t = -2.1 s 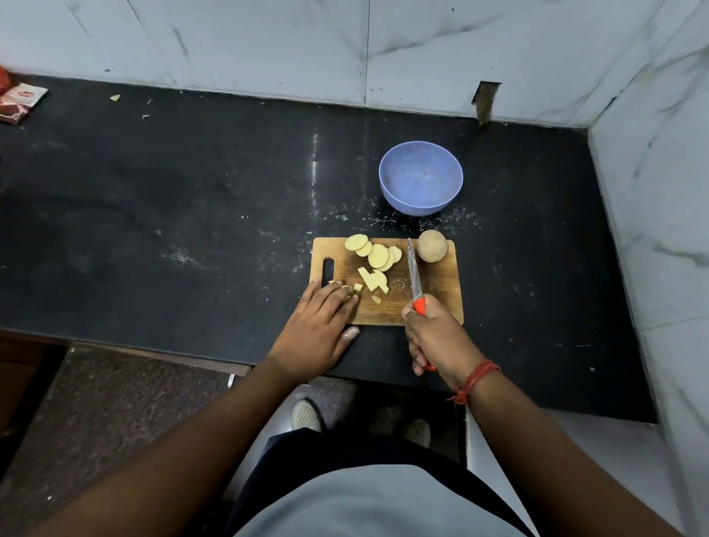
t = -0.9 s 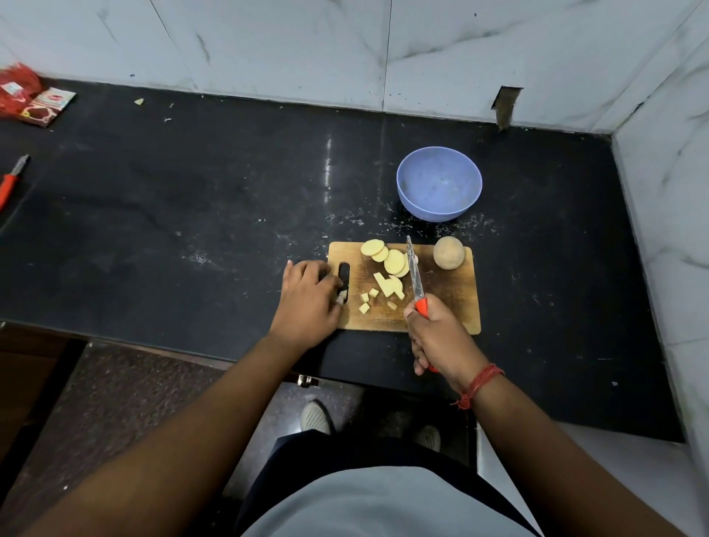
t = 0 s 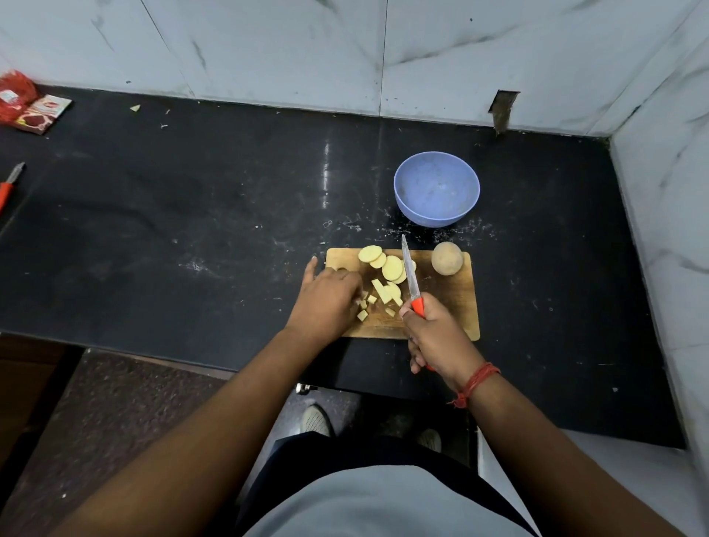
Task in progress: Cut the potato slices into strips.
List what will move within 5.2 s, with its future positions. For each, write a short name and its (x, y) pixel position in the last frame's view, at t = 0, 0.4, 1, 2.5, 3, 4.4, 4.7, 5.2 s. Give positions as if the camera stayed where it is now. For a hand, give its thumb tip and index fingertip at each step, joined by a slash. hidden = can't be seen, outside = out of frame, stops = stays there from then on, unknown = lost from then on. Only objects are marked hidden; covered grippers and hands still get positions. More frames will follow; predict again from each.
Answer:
orange-handled knife: (414, 286) (411, 287) (378, 288) (439, 283) (451, 333) (442, 334) stops
straight potato strip: (381, 291) (381, 291) hidden (428, 306) (431, 306) (424, 306) stops
left hand: (353, 296)/(358, 296) (368, 313)/(363, 303) (375, 338)/(375, 309) (418, 349)/(413, 307) (424, 348)/(416, 306) (420, 345)/(415, 306) stops
right hand: (403, 310)/(401, 315) (408, 305)/(402, 308) (384, 299)/(385, 294) (438, 301)/(440, 300) (454, 351)/(458, 350) (450, 367)/(450, 353) (449, 374)/(448, 357) (448, 372)/(445, 350)

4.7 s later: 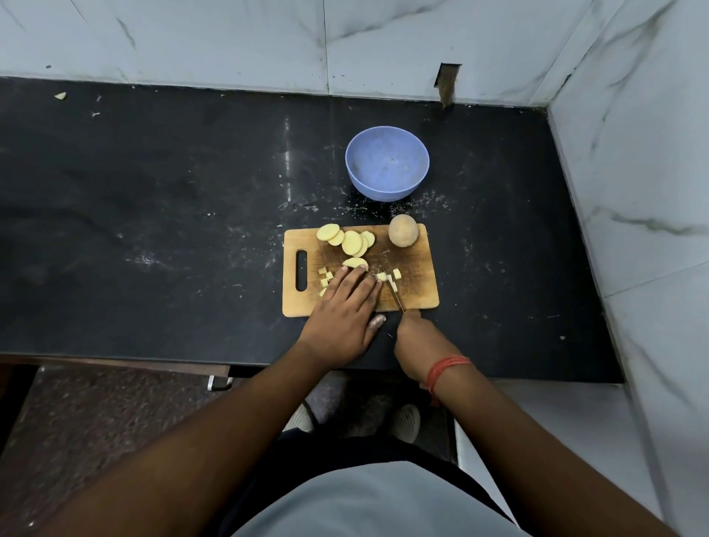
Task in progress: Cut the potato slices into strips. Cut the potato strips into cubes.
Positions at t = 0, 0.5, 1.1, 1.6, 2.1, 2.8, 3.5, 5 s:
orange-handled knife: (401, 304) (397, 304) (411, 315) (448, 272) (424, 263) (418, 255) (415, 267) (407, 303)
curved potato strip: (356, 262) (356, 262) (356, 262) (356, 262) (343, 265) (375, 276) (380, 271) (378, 270)
left hand: (382, 315)/(375, 280) (381, 314)/(373, 280) (378, 312)/(370, 278) (405, 316)/(398, 269) (349, 323)/(354, 289) (374, 311)/(368, 285) (374, 294)/(376, 272) (372, 305)/(369, 273)
right hand: (412, 340)/(410, 325) (410, 338)/(407, 319) (411, 337)/(412, 345) (437, 289)/(438, 298) (414, 278)/(413, 289) (408, 270)/(404, 281) (404, 282)/(402, 294) (422, 329)/(419, 322)

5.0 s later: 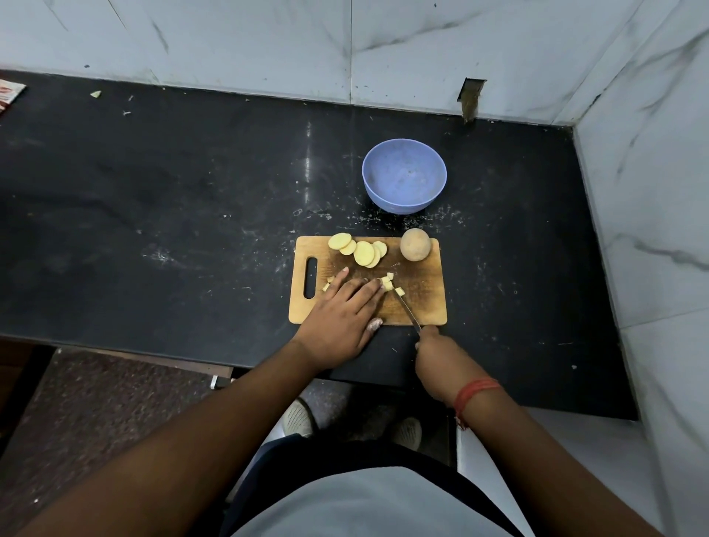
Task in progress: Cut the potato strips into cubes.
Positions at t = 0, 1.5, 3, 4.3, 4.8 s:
orange-handled knife: (414, 319) (411, 317) (394, 300) (433, 299) (441, 294)
left hand: (379, 318)/(378, 285) (377, 328)/(373, 291) (371, 322)/(371, 287) (417, 327)/(416, 288) (386, 327)/(377, 288)
right hand: (427, 347)/(425, 338) (416, 338)/(420, 342) (412, 324)/(406, 306) (430, 314)/(427, 322) (433, 308)/(430, 315)

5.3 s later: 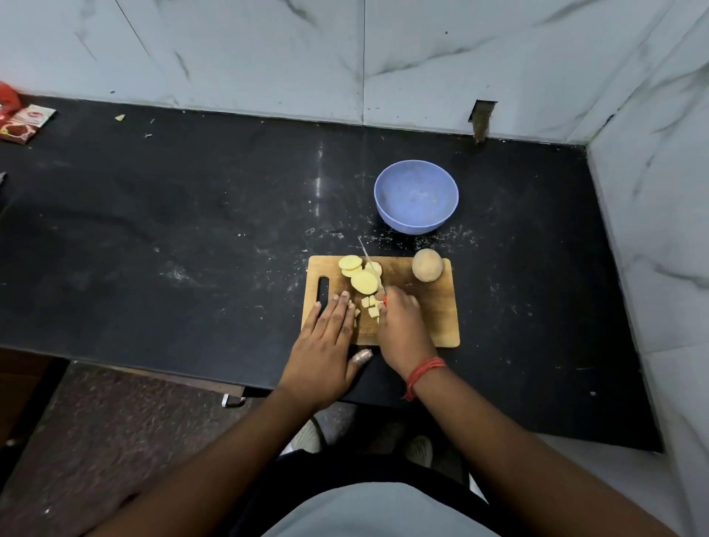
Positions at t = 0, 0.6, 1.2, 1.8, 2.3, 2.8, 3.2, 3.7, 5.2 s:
orange-handled knife: (379, 283) (391, 286) (366, 263) (389, 291) (428, 304) (415, 322) (416, 330) (415, 329) (406, 325)
round potato slice: (364, 282) (364, 282) (356, 281) (392, 302) (399, 303) (401, 306) stops
bunch of potato cubes: (371, 307) (364, 313) (364, 320) (354, 299) (348, 302) (348, 302) (348, 302) (348, 302) hidden
left hand: (365, 347)/(348, 304) (366, 341)/(353, 297) (366, 343)/(356, 299) (376, 356)/(375, 318) (403, 349)/(398, 309) (395, 348)/(393, 316) (397, 344)/(396, 314) (394, 348)/(391, 310) (390, 348)/(390, 312)
right hand: (387, 305)/(379, 299) (385, 303)/(378, 302) (363, 287)/(366, 271) (394, 313)/(397, 303) (426, 320)/(422, 322) (419, 355)/(421, 344) (418, 361)/(420, 351) (419, 358)/(420, 346) (406, 350)/(408, 340)

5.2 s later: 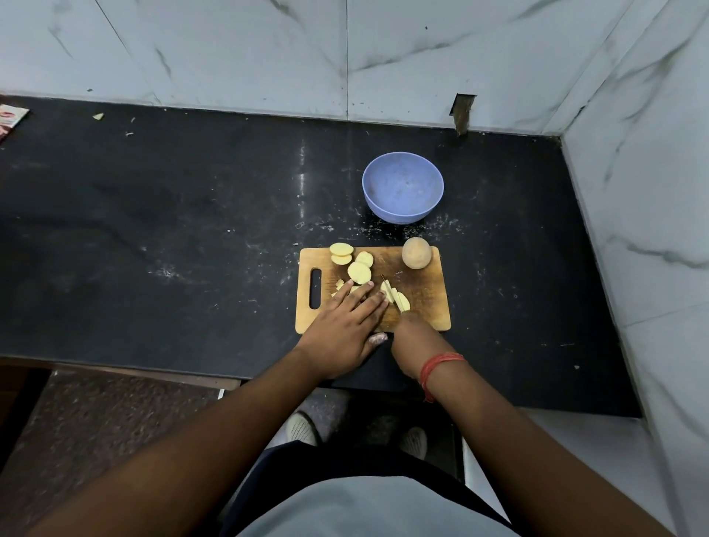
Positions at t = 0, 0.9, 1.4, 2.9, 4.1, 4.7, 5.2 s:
orange-handled knife: (399, 311) (420, 327) (411, 323) (412, 330) (443, 315) (419, 275) (416, 270)
left hand: (384, 334)/(382, 300) (385, 328)/(389, 296) (384, 329)/(379, 295) (382, 329)/(377, 293) (402, 338)/(402, 303) (402, 321)/(397, 288) (398, 330)/(392, 300)
right hand: (400, 335)/(401, 326) (424, 347)/(428, 351) (418, 352)/(419, 342) (422, 358)/(421, 356) (436, 335)/(431, 344) (413, 303)/(422, 295) (420, 291)/(422, 285)

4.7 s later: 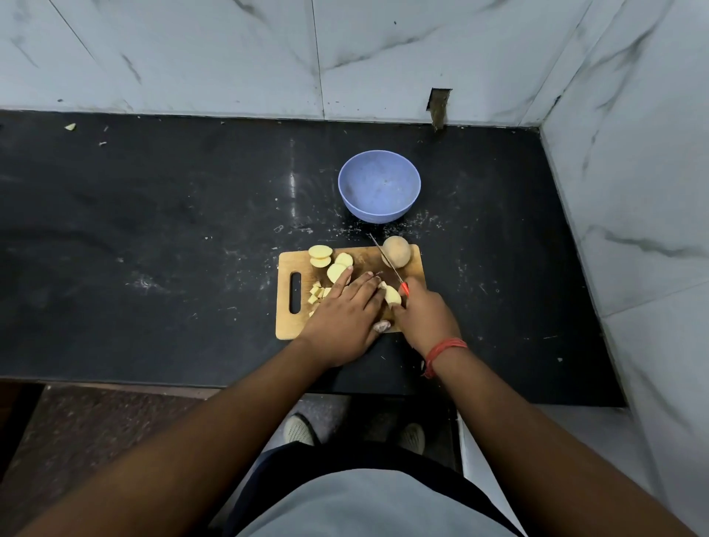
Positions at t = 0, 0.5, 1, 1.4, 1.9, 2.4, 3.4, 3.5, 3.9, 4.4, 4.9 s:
orange-handled knife: (398, 275) (395, 270) (389, 262) (397, 302) (402, 320) (401, 324) (393, 323) (395, 325) (429, 321) (428, 313) (423, 310)
left hand: (383, 321)/(378, 288) (379, 331)/(373, 301) (373, 331)/(370, 297) (371, 332)/(366, 298) (371, 330)/(366, 298) (372, 330)/(367, 298) (371, 328)/(367, 299) (371, 327)/(367, 299) (389, 323)/(385, 294) (369, 322)/(374, 292) (367, 323)/(369, 288)
right hand: (394, 303)/(402, 294) (399, 291)/(401, 284) (394, 284)/(395, 272) (399, 323)/(401, 324) (414, 351)/(413, 346) (410, 349)/(411, 349) (404, 352)/(403, 349) (409, 358)/(407, 354) (428, 352)/(422, 357) (425, 343)/(420, 348) (425, 339)/(417, 345)

